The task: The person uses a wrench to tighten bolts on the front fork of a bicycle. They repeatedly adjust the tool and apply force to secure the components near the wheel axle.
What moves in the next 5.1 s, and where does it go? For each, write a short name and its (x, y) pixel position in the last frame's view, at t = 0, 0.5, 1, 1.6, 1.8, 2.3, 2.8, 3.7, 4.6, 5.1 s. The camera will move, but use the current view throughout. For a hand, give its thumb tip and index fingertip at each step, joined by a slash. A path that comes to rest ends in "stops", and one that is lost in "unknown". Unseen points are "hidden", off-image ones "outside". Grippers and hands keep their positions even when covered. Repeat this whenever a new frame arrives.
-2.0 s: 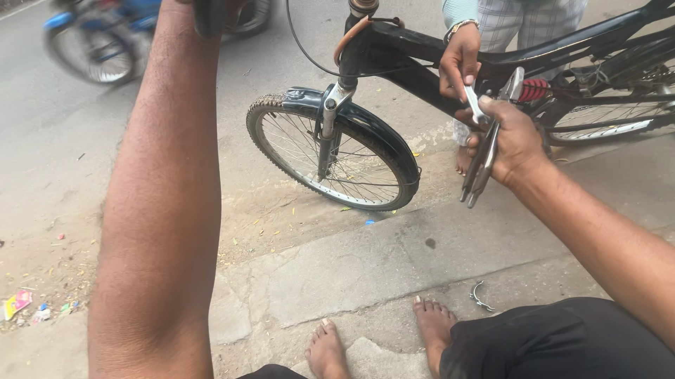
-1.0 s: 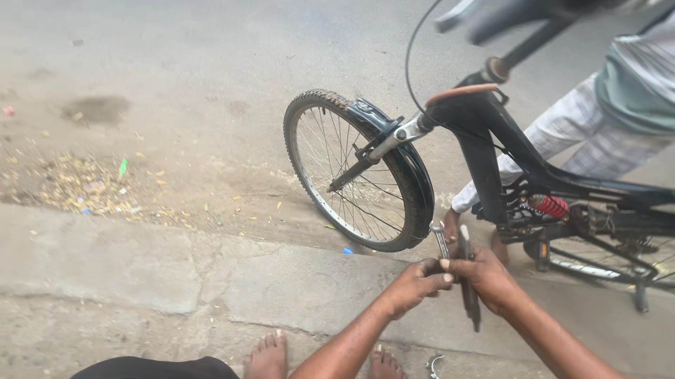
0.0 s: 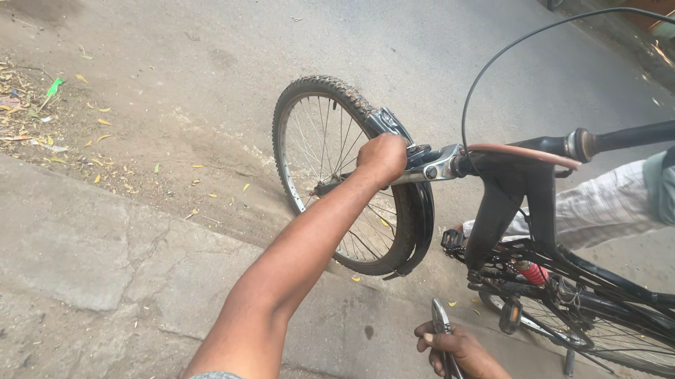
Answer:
small silver wrench: (408, 190) (399, 136) (409, 110) (400, 90) (388, 83) (375, 96) (388, 120) (400, 112) (457, 68) hidden
metal pliers: (444, 339) (436, 339) (431, 336) (424, 328) (420, 325) (397, 313) (386, 296) (435, 249) hidden hidden
left hand: (395, 153)/(404, 153) (394, 147)/(399, 141) (415, 117)/(410, 104) (393, 104)/(386, 105) (385, 99)/(379, 100) (387, 101)/(386, 105) (404, 113)/(388, 110) (411, 118)/(403, 120) (463, 86)/(453, 90) (456, 71)/(445, 74)
right hand: (428, 338)/(421, 334) (422, 341)/(414, 335) (419, 342)/(411, 335) (405, 319)/(395, 311) (400, 317)/(392, 311) (386, 305)/(379, 298) (378, 300)/(371, 302) (430, 272)/(418, 256) (398, 348)/(406, 329) outside

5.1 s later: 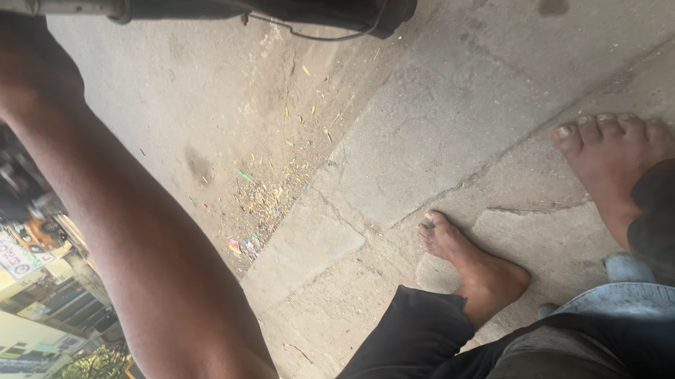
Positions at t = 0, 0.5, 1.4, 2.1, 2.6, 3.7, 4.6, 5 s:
small silver wrench: hidden hidden hidden outside (150, 83) hidden hidden (158, 25)
metal pliers: hidden hidden outside outside (225, 29) (250, 10) outside outside
left hand: outside outside outside outside (137, 51)/(151, 35) (164, 23)/outside (155, 18)/(186, 28) (154, 21)/(192, 32)
right hand: (585, 159)/(576, 129) (580, 165)/(572, 132) (431, 275)/(419, 220) outside/(96, 38) outside/(245, 44) outside/(263, 0) outside outside

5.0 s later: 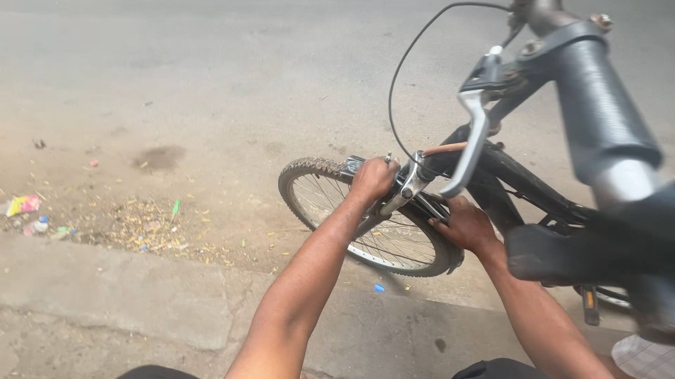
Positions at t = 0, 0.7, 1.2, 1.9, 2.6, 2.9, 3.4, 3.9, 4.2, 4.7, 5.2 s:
small silver wrench: (388, 159) (406, 148) (414, 137) (395, 160) (373, 187) (379, 186) hidden hidden hidden hidden (371, 180)
left hand: (394, 160)/(386, 176) (403, 158)/(398, 171) (410, 153)/(412, 156) (393, 146)/(395, 152) (376, 188)/(382, 179) (382, 197)/(385, 186) (398, 138)/(399, 138) (398, 154)/(401, 156) (383, 153)/(388, 154) (361, 143)/(364, 144) (374, 183)/(370, 176)

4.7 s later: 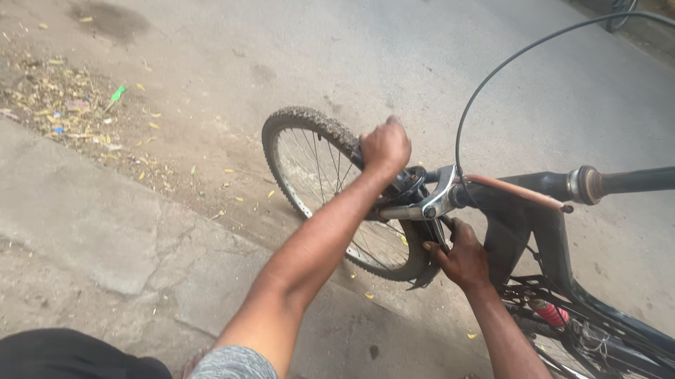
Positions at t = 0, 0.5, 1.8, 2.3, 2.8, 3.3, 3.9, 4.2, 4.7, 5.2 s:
small silver wrench: hidden (401, 183) (401, 187) (405, 184) (406, 185) (420, 183) (438, 180) (424, 188) (419, 190) (413, 186)
left hand: (398, 130)/(397, 131) (402, 187)/(402, 178) (384, 211)/(397, 195) (382, 213)/(397, 193) (381, 211)/(400, 193) (387, 216)/(412, 196) (444, 196)/(442, 189) (420, 206)/(419, 196) (406, 210)/(416, 202) (395, 206)/(401, 191)
right hand: (425, 245)/(453, 221) (426, 244)/(451, 221) (425, 243)/(452, 222) (427, 243)/(453, 222) (425, 245)/(452, 222) (438, 250)/(457, 219) (438, 245)/(460, 220) (433, 243)/(456, 220) (438, 247)/(460, 220) (432, 241)/(459, 218)

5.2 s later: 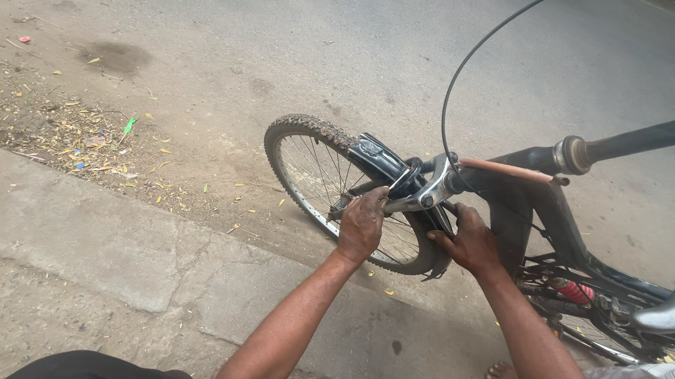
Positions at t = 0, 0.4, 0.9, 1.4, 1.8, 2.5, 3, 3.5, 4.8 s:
left hand: (381, 203)/(384, 188) (383, 206)/(386, 190) (401, 196)/(405, 183) (436, 154)/(431, 152) (410, 151)/(404, 158) (415, 139)/(416, 148) (389, 181)/(394, 174) (380, 200)/(391, 189) (387, 184)/(389, 183)

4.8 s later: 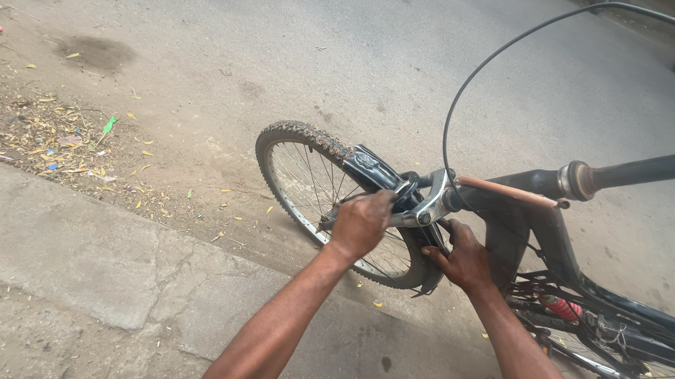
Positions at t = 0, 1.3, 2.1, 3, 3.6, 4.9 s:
small silver wrench: (400, 189) hidden (383, 197) (385, 205) (408, 190) (408, 188)
left hand: (387, 197)/(388, 196) (412, 153)/(411, 150) (379, 205)/(388, 197) (383, 212)/(385, 200) (398, 210)/(408, 181) (404, 194)/(413, 180)
right hand: (420, 248)/(444, 222) (420, 252)/(444, 222) (420, 251)/(443, 223) (427, 257)/(451, 228) (448, 255)/(447, 242) (431, 246)/(454, 235)

